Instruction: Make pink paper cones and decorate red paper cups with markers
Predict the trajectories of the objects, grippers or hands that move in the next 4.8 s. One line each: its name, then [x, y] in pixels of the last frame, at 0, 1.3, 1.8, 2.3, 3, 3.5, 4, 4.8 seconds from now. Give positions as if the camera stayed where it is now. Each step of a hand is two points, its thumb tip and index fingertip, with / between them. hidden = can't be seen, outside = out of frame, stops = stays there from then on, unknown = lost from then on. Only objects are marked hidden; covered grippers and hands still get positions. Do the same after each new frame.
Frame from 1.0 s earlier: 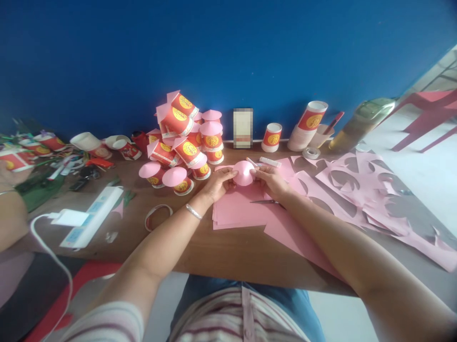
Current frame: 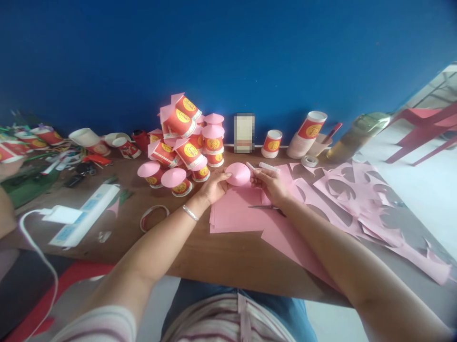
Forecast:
pink paper cone: [238, 174] [228, 172] [228, 173] [231, 176] [233, 172] [234, 170] [235, 172] [200, 204]
black-handled scissors: [270, 207] [263, 208] [258, 192] [258, 189] [264, 187] [257, 183] [257, 186] [254, 188]
left hand: [232, 174]/[234, 171] [224, 167]/[225, 163] [227, 169]/[230, 166] [231, 172]/[229, 175] [226, 170]/[225, 168] [226, 168]/[226, 166] [230, 170]/[229, 169] [200, 193]/[199, 193]
right hand: [254, 171]/[252, 176] [274, 206]/[272, 211] [268, 192]/[264, 194] [262, 188]/[262, 189] [272, 190]/[264, 184] [254, 189]/[254, 182] stops

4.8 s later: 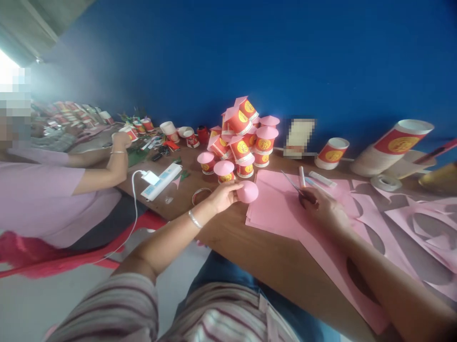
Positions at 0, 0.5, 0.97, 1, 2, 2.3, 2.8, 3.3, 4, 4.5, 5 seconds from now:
pink paper cone: [248, 192] [244, 192] [244, 194] [244, 194] [220, 190] stops
black-handled scissors: [301, 193] [301, 193] [300, 192] [301, 192] [300, 193] [300, 192] [299, 192] [310, 190] [319, 205] stops
red paper cup: [333, 152] [333, 152] [333, 152] [333, 152] [333, 152] [333, 152] [333, 152] [333, 152] [333, 152] [336, 145] [337, 134]
left hand: [245, 185]/[243, 184] [241, 186]/[240, 183] [241, 189]/[239, 184] [241, 189]/[239, 184] [218, 187]/[215, 185] [213, 186]/[211, 182] [229, 202]/[236, 198] [282, 196]/[297, 193] [309, 201]/[323, 190] [301, 185]/[308, 180] [303, 180]/[293, 160]
right hand: [302, 199]/[299, 191] [305, 199]/[300, 191] [304, 198]/[300, 190] [304, 198]/[300, 190] [305, 198]/[300, 192] [303, 198]/[300, 192] [305, 198]/[299, 191] [318, 195]/[310, 190] [332, 142]/[349, 127] [334, 137]/[344, 127] [350, 120]/[347, 120]

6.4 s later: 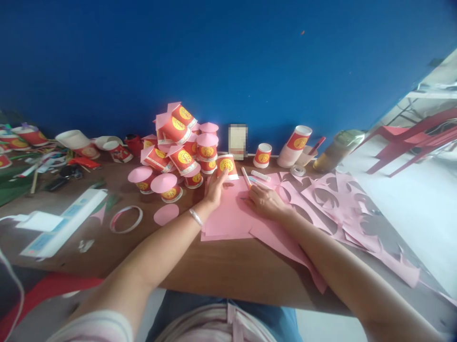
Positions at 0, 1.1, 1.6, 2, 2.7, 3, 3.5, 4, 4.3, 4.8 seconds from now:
red paper cup: [226, 167] [241, 181] [240, 196] [240, 196] [240, 196] [240, 196] [233, 182] [238, 183] [236, 180] [236, 178]
white marker with teal end: [258, 182] [260, 171] [252, 185] [249, 183] [261, 171] [267, 180] [263, 179] [254, 186] stops
left hand: [227, 169]/[227, 169] [246, 188]/[243, 175] [240, 176]/[241, 174] [240, 177]/[239, 179] [239, 181]/[242, 177] [236, 184]/[246, 179] [232, 174]/[238, 175] [236, 177]/[244, 177] [236, 177]/[239, 176] [236, 176]/[242, 179]
right hand: [245, 198]/[251, 199] [263, 178]/[260, 171] [248, 185]/[244, 182] [248, 184]/[243, 181] [262, 179]/[255, 174] [260, 182]/[259, 169] [248, 189]/[252, 179] [249, 192]/[245, 192] [246, 196]/[240, 193] [247, 193]/[241, 192]

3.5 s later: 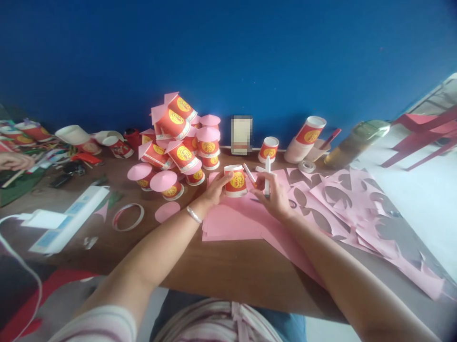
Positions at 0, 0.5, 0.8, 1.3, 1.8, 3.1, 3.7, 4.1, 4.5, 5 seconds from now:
white marker with teal end: [268, 177] [257, 184] [256, 185] [258, 184] [256, 187] [266, 199] [268, 202] [267, 205] stops
right hand: [251, 189]/[256, 177] [252, 192]/[248, 192] [249, 195]/[243, 192] [250, 192]/[243, 191] [251, 196]/[239, 193] [248, 195]/[247, 194] [251, 194]/[251, 197] [249, 197]/[250, 201] stops

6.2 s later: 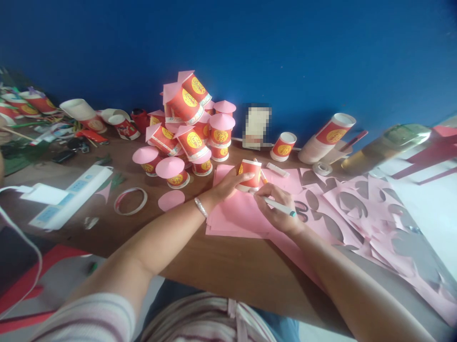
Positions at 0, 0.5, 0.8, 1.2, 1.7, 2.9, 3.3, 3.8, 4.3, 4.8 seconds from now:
left hand: [255, 174]/[256, 174] [257, 175]/[258, 175] [256, 175]/[258, 174] [257, 175]/[258, 173] [257, 175]/[258, 172] [251, 165]/[256, 171] [250, 165]/[255, 171] [251, 167]/[255, 171] stops

